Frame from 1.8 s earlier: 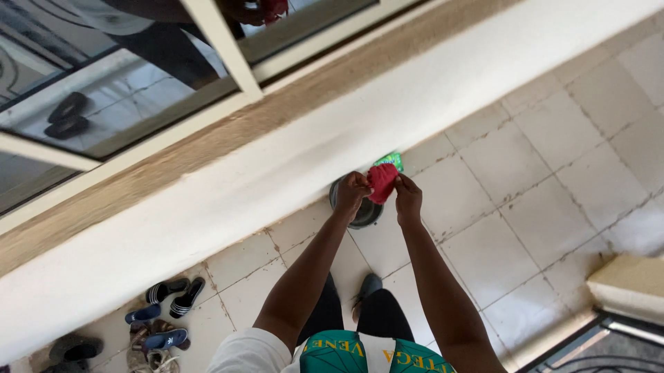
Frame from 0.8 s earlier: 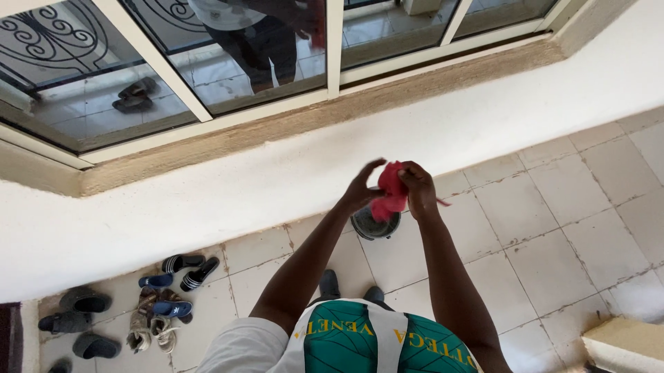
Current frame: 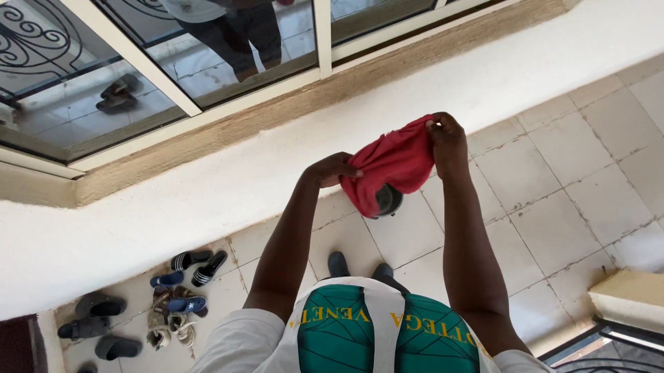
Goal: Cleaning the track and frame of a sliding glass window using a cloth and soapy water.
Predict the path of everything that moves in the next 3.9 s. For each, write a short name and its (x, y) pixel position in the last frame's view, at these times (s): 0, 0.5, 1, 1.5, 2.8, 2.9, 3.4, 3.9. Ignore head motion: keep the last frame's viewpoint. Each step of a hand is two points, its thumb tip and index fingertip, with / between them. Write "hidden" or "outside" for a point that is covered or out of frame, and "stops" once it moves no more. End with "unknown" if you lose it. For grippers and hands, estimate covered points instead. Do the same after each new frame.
red cloth: (392, 164) (371, 159) (384, 151) (388, 168) (361, 187) (361, 192) (340, 206) (210, 199)
left hand: (362, 177)/(366, 173) (334, 144)/(343, 145) (343, 166)/(341, 152) (330, 157)/(337, 151) (342, 192)/(339, 189) (341, 197)/(336, 195) (324, 207)/(319, 203) (218, 205)/(209, 203)
right hand: (429, 123)/(424, 123) (415, 151)/(411, 127) (430, 143)/(428, 134) (440, 130)/(428, 128) (364, 172)/(358, 178) (360, 174)/(350, 175) (351, 191)/(345, 169) (361, 186)/(357, 180)

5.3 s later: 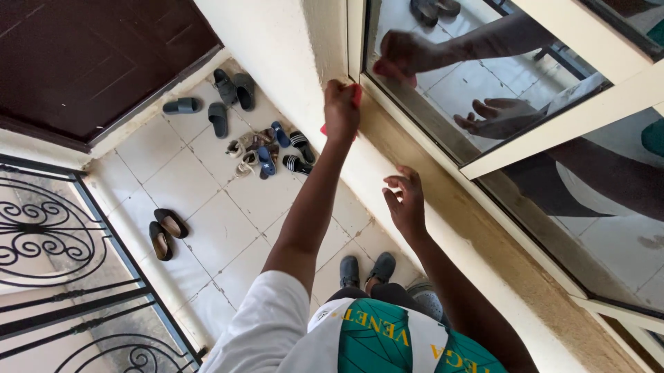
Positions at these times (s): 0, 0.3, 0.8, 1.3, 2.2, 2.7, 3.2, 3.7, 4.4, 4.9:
red cloth: (354, 100) (334, 121) (354, 120) (352, 120) (355, 131) (356, 127) (356, 128) (352, 130) (353, 137) (357, 137)
left hand: (354, 92)/(355, 88) (363, 100)/(361, 97) (356, 99)/(354, 94) (351, 91)/(347, 88) (350, 90)/(344, 88) (358, 121)/(360, 108) (358, 123)/(358, 104) (350, 117)/(350, 98) (345, 106)/(341, 91) (334, 100)/(336, 91)
right hand: (384, 191)/(386, 182) (387, 197)/(388, 190) (374, 147)/(373, 127) (363, 132)/(363, 116) (369, 139)/(365, 127) (372, 134)/(374, 124) (371, 144)/(370, 134) (370, 145)/(368, 131) (368, 142)/(363, 132) (382, 155)/(383, 157)

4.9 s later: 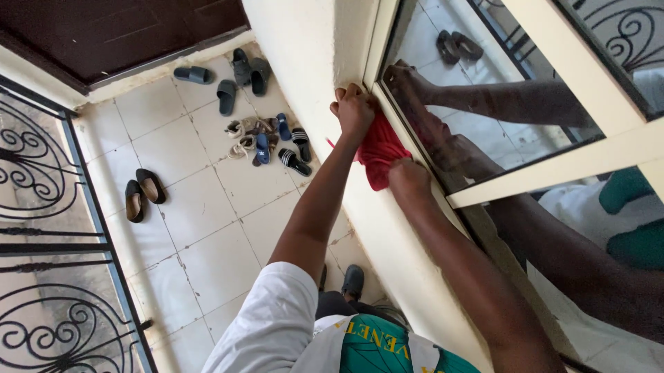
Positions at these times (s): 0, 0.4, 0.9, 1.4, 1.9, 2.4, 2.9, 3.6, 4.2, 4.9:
red cloth: (380, 148) (382, 150) (385, 155) (389, 162) (392, 166) (405, 177) (410, 180) (419, 190) (421, 200) (411, 174)
left hand: (367, 106)/(371, 98) (368, 109)/(372, 101) (366, 108)/(373, 101) (367, 113)/(376, 105) (370, 113)/(377, 110) (404, 166)/(404, 148) (410, 173)/(404, 144) (418, 191)/(414, 169) (414, 197)/(417, 186) (395, 182)/(399, 164)
right hand: (400, 172)/(400, 175) (404, 176)/(404, 174) (407, 186)/(409, 191) (415, 195)/(417, 199) (422, 205)/(422, 209) (418, 202)/(420, 190) (419, 212)/(426, 200) (408, 222)/(426, 201) (408, 227)/(420, 213) (396, 215)/(401, 190)

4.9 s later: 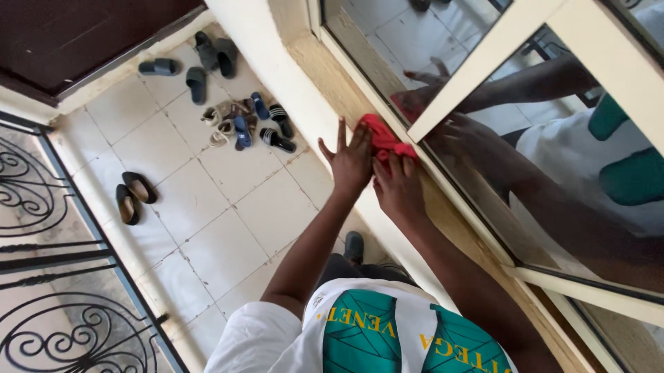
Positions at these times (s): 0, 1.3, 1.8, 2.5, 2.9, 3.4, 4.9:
red cloth: (384, 141) (384, 142) (386, 142) (392, 142) (381, 127) (367, 97) (367, 97)
left hand: (371, 151)/(371, 133) (387, 147)/(384, 127) (383, 139)/(381, 118) (384, 144)/(389, 125) (382, 158)/(381, 132) (382, 157)/(379, 127) (352, 265)/(354, 243)
right hand: (377, 185)/(376, 160) (381, 174)/(388, 155) (384, 172)/(389, 156) (392, 167)/(400, 147) (391, 156)/(399, 154) (379, 185)/(393, 181) (363, 269)/(371, 255)

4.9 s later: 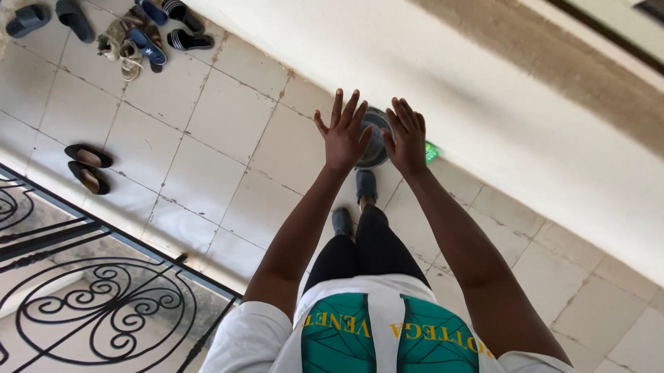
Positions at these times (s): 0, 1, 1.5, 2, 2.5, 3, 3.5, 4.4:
dark grey bucket: (371, 138) (371, 138) (381, 147) (379, 154) (370, 168) (334, 165) (316, 162) (290, 139)
left hand: (371, 129)/(365, 104) (383, 171)/(371, 150) (374, 164)/(357, 146) (366, 153)/(355, 158) (353, 170)/(349, 181) (320, 174)/(315, 186) (300, 171)/(298, 183) (281, 152)/(278, 162)
right hand: (383, 129)/(388, 110) (408, 164)/(412, 152) (408, 159)/(421, 143) (408, 157)/(420, 145) (402, 161)/(414, 149) (361, 145)/(362, 138) (340, 135)/(347, 122) (319, 116)/(328, 104)

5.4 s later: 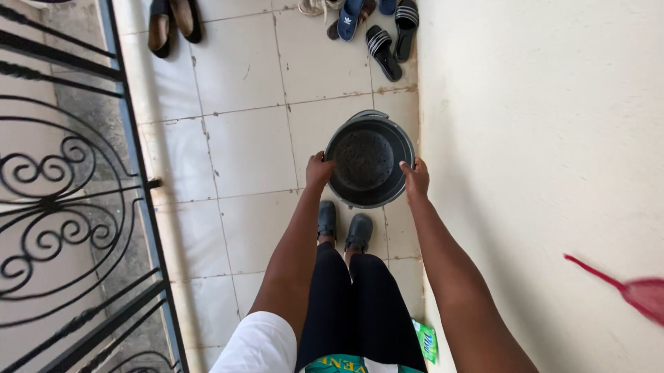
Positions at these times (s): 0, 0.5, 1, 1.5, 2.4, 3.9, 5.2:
red cloth: (643, 296) (643, 296) (643, 296) (643, 296) (643, 296) outside outside
dark grey bucket: (369, 160) (358, 140) (354, 138) (346, 128) stops
left hand: (335, 161)/(325, 152) (342, 155)/(321, 144) (341, 155)/(319, 145) (349, 154)/(329, 133) (364, 144)/(355, 102) (546, 164)/(571, 136) (542, 203)/(566, 184)
right hand: (402, 162)/(415, 156) (388, 157)/(396, 153) (383, 159)/(394, 155) (358, 157)/(375, 138) (364, 142)/(385, 120) (536, 197)/(562, 180) (539, 226)/(557, 221)

